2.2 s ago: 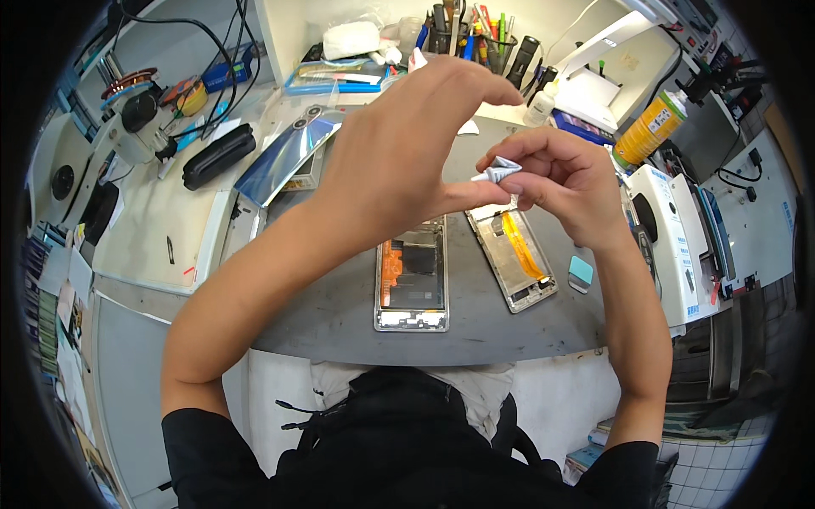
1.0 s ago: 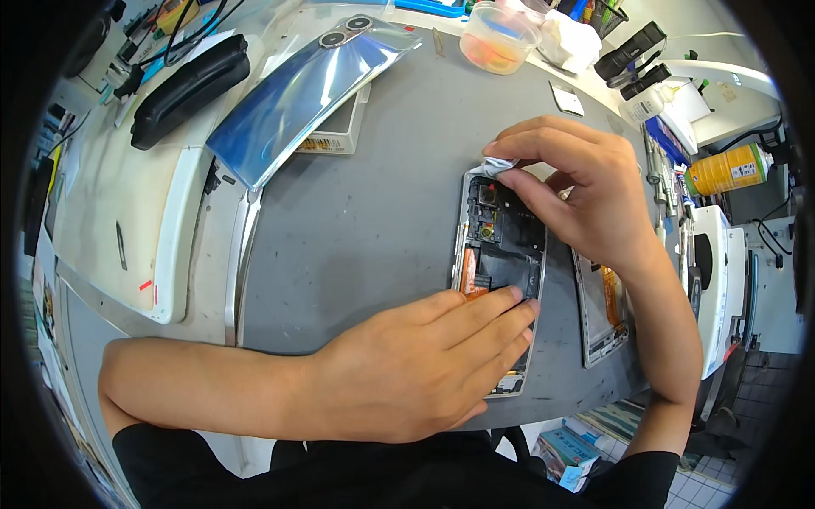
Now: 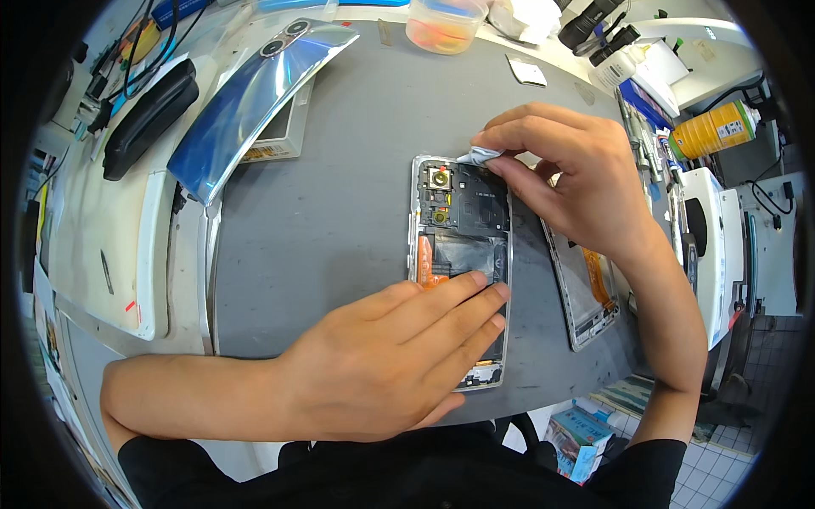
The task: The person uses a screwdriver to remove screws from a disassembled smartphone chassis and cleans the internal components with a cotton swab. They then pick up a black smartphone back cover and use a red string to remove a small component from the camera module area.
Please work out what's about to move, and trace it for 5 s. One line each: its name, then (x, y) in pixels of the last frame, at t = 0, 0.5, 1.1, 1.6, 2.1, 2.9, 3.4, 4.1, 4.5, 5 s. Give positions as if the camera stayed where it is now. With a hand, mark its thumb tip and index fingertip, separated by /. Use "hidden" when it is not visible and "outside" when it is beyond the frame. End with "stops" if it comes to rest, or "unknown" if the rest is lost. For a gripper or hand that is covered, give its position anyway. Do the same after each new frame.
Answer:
small white glue tube: (481, 154) (505, 161) (523, 169) (524, 184) (523, 202) (521, 258) (519, 296) (511, 362) (509, 380) (515, 380)
left hand: (458, 395)/(489, 321) (463, 392)/(483, 320) (464, 392)/(481, 319) (457, 389)/(483, 318) (452, 387)/(483, 315) (453, 386)/(482, 313) (443, 384)/(481, 311) (441, 377)/(485, 309) stops
right hand: (502, 160)/(492, 145) (522, 166)/(518, 151) (541, 176)/(539, 161) (543, 193)/(544, 182) (541, 213)/(546, 204) (543, 265)/(543, 255) (541, 300)/(542, 292) (530, 362)/(534, 357) (525, 382)/(528, 374) (530, 382)/(535, 374)

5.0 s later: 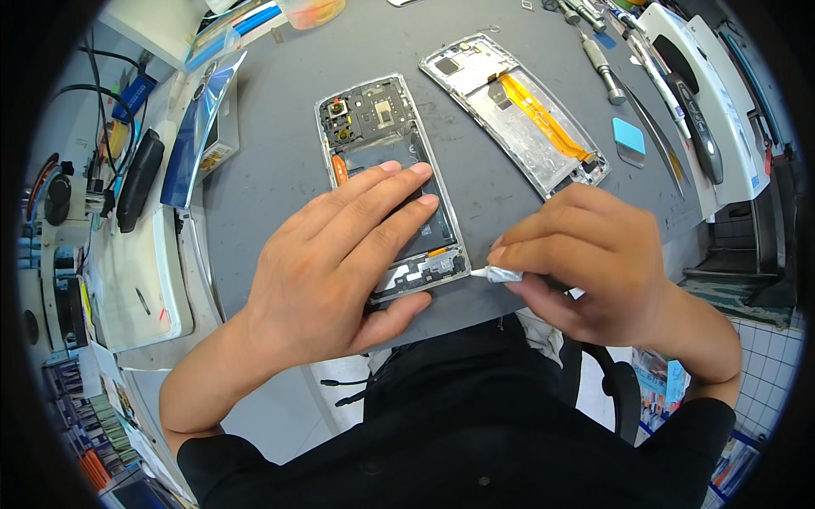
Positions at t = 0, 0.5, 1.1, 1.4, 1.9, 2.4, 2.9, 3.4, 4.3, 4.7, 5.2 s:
small white glue tube: (500, 274) (592, 245) (521, 182) (480, 136) (468, 140) (463, 144) (471, 156) (477, 180) (485, 226) (487, 246) (493, 255)
open phone chassis with battery: (391, 183) (397, 203) (341, 203) (348, 221) stops
left hand: (414, 293)/(426, 197) (340, 219)/(486, 157) (345, 238)/(367, 113) (360, 271)/(363, 139) (380, 287)/(387, 221) (379, 281)/(389, 217) stops
right hand: (527, 276)/(513, 257) (592, 254)/(593, 223) (538, 192)/(531, 168) (507, 145)/(485, 120) (498, 143)/(470, 121) (494, 147)/(465, 127) (504, 157)/(478, 140) (514, 182)/(490, 164) (523, 230)/(500, 211) (525, 248)/(504, 231) (521, 252)/(502, 234)

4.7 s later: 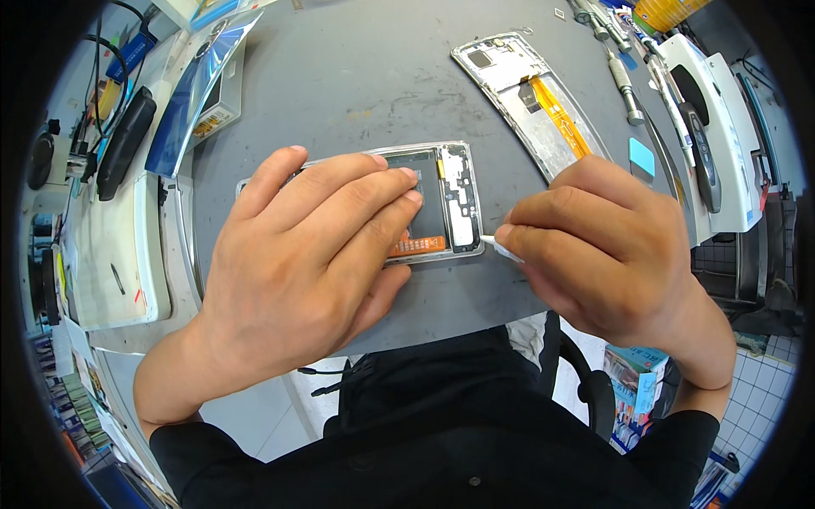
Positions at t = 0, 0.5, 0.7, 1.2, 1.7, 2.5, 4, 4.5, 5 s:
small white glue tube: (504, 249) (511, 260) (535, 272) (452, 306) (495, 131) (459, 118) (470, 207) (473, 240) (475, 254)
open phone chassis with battery: (360, 206) (360, 206) (360, 206) (352, 211) (391, 238) stops
left hand: (376, 267)/(405, 200) (376, 271)/(401, 206) (363, 242)/(356, 141) (281, 155)/(272, 150) (348, 316)/(308, 228) (401, 344)/(396, 247) (395, 322)/(392, 244) (389, 315)/(391, 244) (390, 313)/(393, 242)
right hand: (539, 255)/(527, 237) (537, 259)/(526, 240) (546, 282)/(535, 261) (474, 317)/(460, 285) (512, 147)/(501, 124) (482, 124)/(484, 109) (502, 215)/(504, 202) (506, 247)/(503, 236) (506, 258)/(503, 247)

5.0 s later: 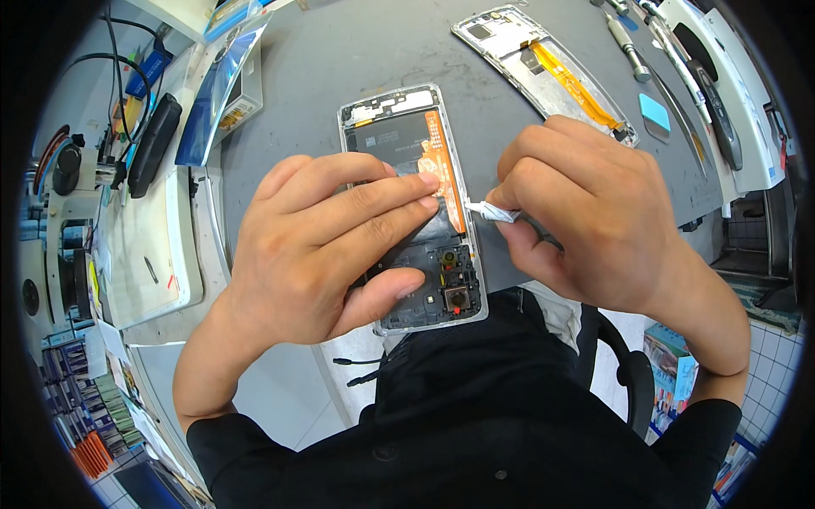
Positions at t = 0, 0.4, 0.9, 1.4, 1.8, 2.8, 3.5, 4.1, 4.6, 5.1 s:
small white glue tube: (495, 213) (498, 222) (499, 242) (502, 260) (505, 274) (513, 315) (532, 313) outside hidden hidden
right hand: (528, 217)/(520, 201) (531, 225)/(525, 211) (534, 243)/(529, 231) (539, 264)/(532, 252) (545, 278)/(536, 266) (546, 315)/(546, 309) (557, 312)/(549, 295) outside outside outside

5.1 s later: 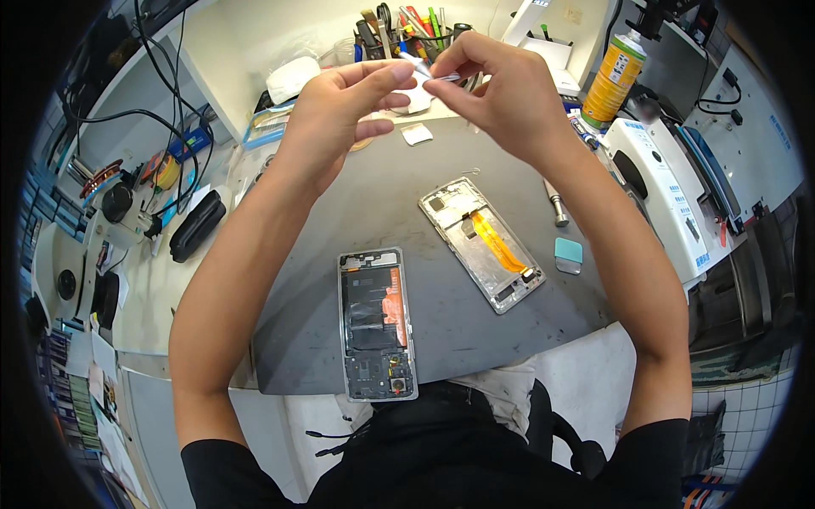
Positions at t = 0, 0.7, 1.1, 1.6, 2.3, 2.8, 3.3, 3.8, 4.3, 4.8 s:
small white glue tube: (424, 70) (465, 125) (460, 125) (452, 126) stops
phone back cover, silver-blue with black inside: (253, 214) (253, 214) (253, 214) (273, 188) (216, 196) (249, 220) (264, 212) (265, 211) (265, 208) (259, 207)
thin red strip with pull tab: hidden hidden hidden hidden hidden (245, 105) (253, 111) (255, 116) (242, 137) (234, 146)
left hand: (394, 65)/(401, 74) (272, 349)/(265, 326) (277, 336)/(270, 311) (306, 199)/(262, 172) (216, 153)/(260, 151) (187, 193)/(294, 173) (208, 186)/(309, 171) (212, 186)/(310, 170) (216, 183)/(304, 166) (210, 184)/(299, 161)
right hand: (429, 88)/(445, 78) (471, 120)/(483, 113) (334, 159)/(309, 143) (310, 161)/(300, 158) (245, 113)/(217, 102) (255, 101)/(235, 89) (270, 103)/(267, 97) (269, 109)/(271, 100) (252, 133)/(260, 121) (249, 141)/(251, 129)

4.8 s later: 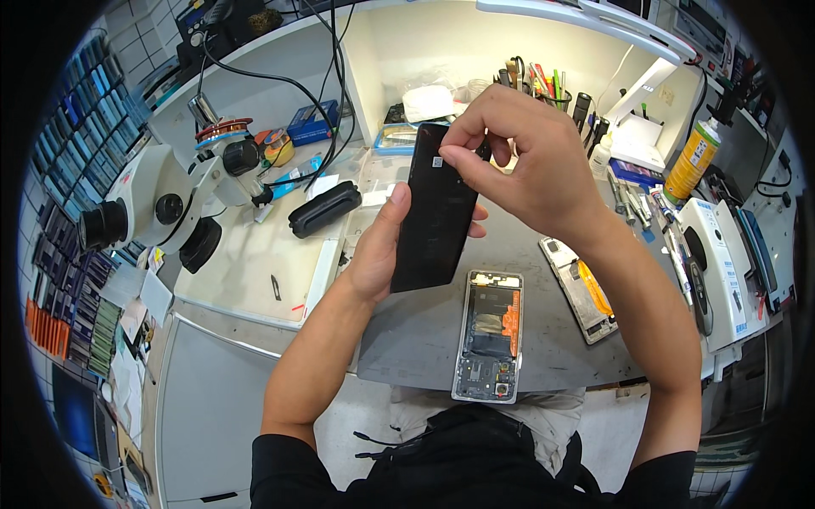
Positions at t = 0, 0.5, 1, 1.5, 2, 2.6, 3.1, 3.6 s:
phone back cover, silver-blue with black inside: (436, 209) (426, 203) (408, 195) (390, 188) (382, 184) (385, 186) (400, 192) (427, 204)
thin red strip with pull tab: (441, 151) (430, 157) (415, 197) (442, 279) (460, 308) (529, 276) (567, 248) (569, 211)
left hand: (394, 174)/(467, 182) (374, 171)/(456, 174) (357, 161)/(437, 158) (331, 154)/(413, 145) (323, 153)/(402, 140) (328, 156)/(406, 144) (347, 155)/(427, 153) (373, 163)/(454, 175)
right hand: (454, 152)/(463, 144) (454, 162)/(462, 159) (467, 203)/(470, 198) (498, 302)/(503, 296) (557, 350)/(560, 345) (640, 300)/(646, 291) (688, 242)/(693, 241) (680, 152)/(688, 154)

